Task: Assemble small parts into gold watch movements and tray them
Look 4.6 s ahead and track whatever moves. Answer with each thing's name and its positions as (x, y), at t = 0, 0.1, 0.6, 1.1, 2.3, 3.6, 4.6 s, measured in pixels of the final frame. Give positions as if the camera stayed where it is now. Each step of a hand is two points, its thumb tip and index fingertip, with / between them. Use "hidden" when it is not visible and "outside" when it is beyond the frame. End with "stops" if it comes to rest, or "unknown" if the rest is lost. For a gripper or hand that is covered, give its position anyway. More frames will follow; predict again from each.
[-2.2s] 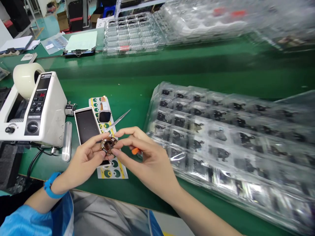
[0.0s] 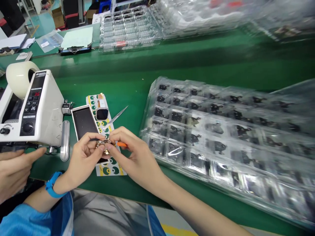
gold watch case: (103, 147) (103, 148) (100, 149) (103, 150) (96, 154) hidden (114, 168)
orange plastic pry stick: (122, 144) (120, 147) (142, 192) (126, 164) (128, 167) hidden (132, 152)
left hand: (112, 145)/(106, 141) (111, 147)/(107, 146) (109, 148)/(95, 145) (110, 147)/(108, 140) (111, 152)/(103, 152) (18, 156)/(22, 166) (107, 157)/(102, 170)
right hand: (108, 142)/(109, 149) (109, 143)/(111, 152) (114, 152)/(109, 152) (110, 146)/(106, 146) (106, 150)/(111, 162) unknown

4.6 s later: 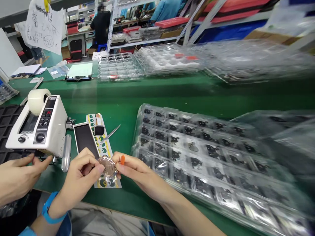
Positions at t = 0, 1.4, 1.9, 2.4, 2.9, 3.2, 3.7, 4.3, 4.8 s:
gold watch case: (108, 167) (119, 166) (155, 132) (187, 102) stops
gold watch case: hidden hidden hidden hidden (50, 163) (99, 146) (99, 148) (102, 153) (100, 154)
orange plastic pry stick: (123, 160) (136, 158) (121, 104) (139, 136) (168, 146) (156, 154) (139, 181) (142, 175) (142, 183)
yellow ring-shaped adhesive liner: hidden hidden hidden hidden hidden (99, 147) (98, 148) (102, 153) (100, 155)
left hand: (104, 164)/(100, 176) (94, 196)/(96, 168) (19, 123)/(19, 124) (28, 116)/(27, 118) (43, 154)/(42, 142) (101, 143)/(100, 136) (98, 148)/(97, 141) (110, 154)/(104, 145) (110, 154)/(102, 147)
right hand: (116, 162)/(116, 174) (121, 154)/(113, 160) (109, 103)/(112, 110) (132, 138)/(131, 141) (162, 133)/(144, 148) (155, 149)/(129, 153) (125, 172)/(111, 171) (127, 166)/(117, 163) (128, 171)/(114, 167)

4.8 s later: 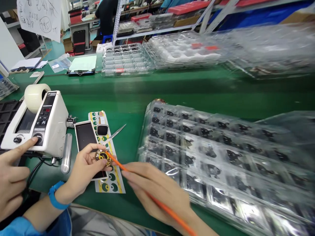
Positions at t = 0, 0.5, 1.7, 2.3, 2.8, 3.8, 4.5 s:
gold watch case: (102, 158) (104, 164) (88, 142) (99, 152) (107, 156) (111, 160) (106, 160)
orange plastic pry stick: (150, 195) (152, 180) (121, 187) (250, 155) (234, 167) (144, 167) (127, 162)
small dark watch component: hidden hidden hidden hidden (173, 154) (111, 160) (107, 159)
yellow ring-shaped adhesive liner: (102, 157) (104, 163) (97, 166) (97, 166) hidden hidden hidden
left hand: (113, 158)/(105, 150) (114, 162)/(108, 156) (92, 146)/(87, 131) (100, 152)/(96, 139) (107, 160)/(111, 145) (116, 167)/(118, 150) (114, 159)/(109, 153)
right hand: (134, 179)/(117, 174) (130, 164)/(124, 168) (113, 174)/(105, 175) (253, 155)/(227, 150) (182, 153)/(181, 160) (117, 157)/(117, 164) (114, 157)/(114, 161)

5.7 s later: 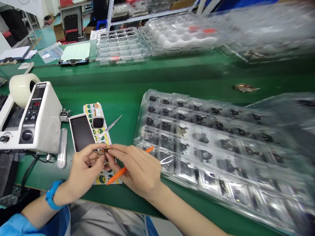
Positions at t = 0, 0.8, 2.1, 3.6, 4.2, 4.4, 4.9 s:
gold watch case: (103, 156) (103, 158) (99, 159) (111, 154) (111, 158) (110, 160) (110, 162)
orange plastic pry stick: (129, 167) (132, 171) (132, 174) (144, 167) (130, 153) (130, 155) (128, 157)
left hand: (114, 157)/(110, 149) (111, 160)/(111, 150) (113, 163)/(103, 161) (21, 160)/(23, 171) (110, 159)/(102, 171) (108, 161)/(101, 173) (107, 160)/(99, 173)
right hand: (110, 153)/(108, 154) (112, 156)/(108, 157) (111, 159)/(113, 173) (115, 163)/(113, 167) (122, 157)/(119, 164) (122, 158)/(120, 165) (120, 160)/(120, 168)

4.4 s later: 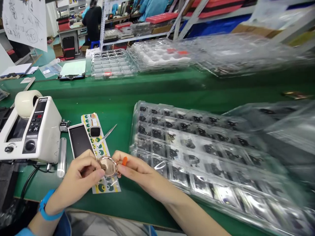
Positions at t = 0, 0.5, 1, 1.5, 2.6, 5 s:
gold watch case: (108, 167) (107, 168) (108, 164) (105, 180) (106, 192) (137, 98)
orange plastic pry stick: (125, 161) (123, 163) (125, 160) (121, 168) (142, 196) hidden
left hand: (106, 167)/(100, 180) (105, 167)/(98, 180) (92, 157)/(89, 158) (119, 193)/(120, 172) (107, 191)/(110, 195) unknown
right hand: (117, 164)/(117, 172) (116, 166)/(117, 175) (117, 162)/(116, 171) (114, 174)/(111, 180) (122, 185)/(113, 193) (149, 135)/(141, 150)

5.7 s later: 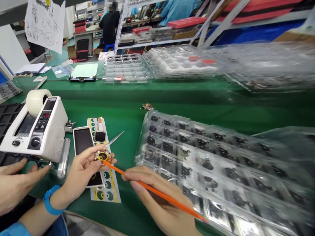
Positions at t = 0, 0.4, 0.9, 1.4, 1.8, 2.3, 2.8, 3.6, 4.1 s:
gold watch case: (103, 157) (101, 157) (106, 165) (110, 175) (108, 173) (107, 166) (112, 166) (112, 166) (89, 146)
orange plastic pry stick: (155, 191) (135, 201) (168, 193) (162, 171) (164, 166) (136, 183) (126, 167) (126, 173) (100, 179)
left hand: (105, 160)/(106, 146) (104, 156)/(104, 146) (115, 174)/(114, 155) (115, 181)/(120, 165) (118, 178)/(115, 166) (116, 167)/(112, 160) (115, 172)/(119, 159) (114, 171)/(118, 157) (91, 150)/(89, 140)
right hand: (133, 179)/(124, 181) (129, 194)/(113, 190) (140, 178)/(129, 178) (146, 167)/(137, 169) (153, 165)/(143, 164) (129, 170)/(120, 172) (120, 164)/(116, 168) (119, 166)/(117, 172) (103, 173)/(103, 180)

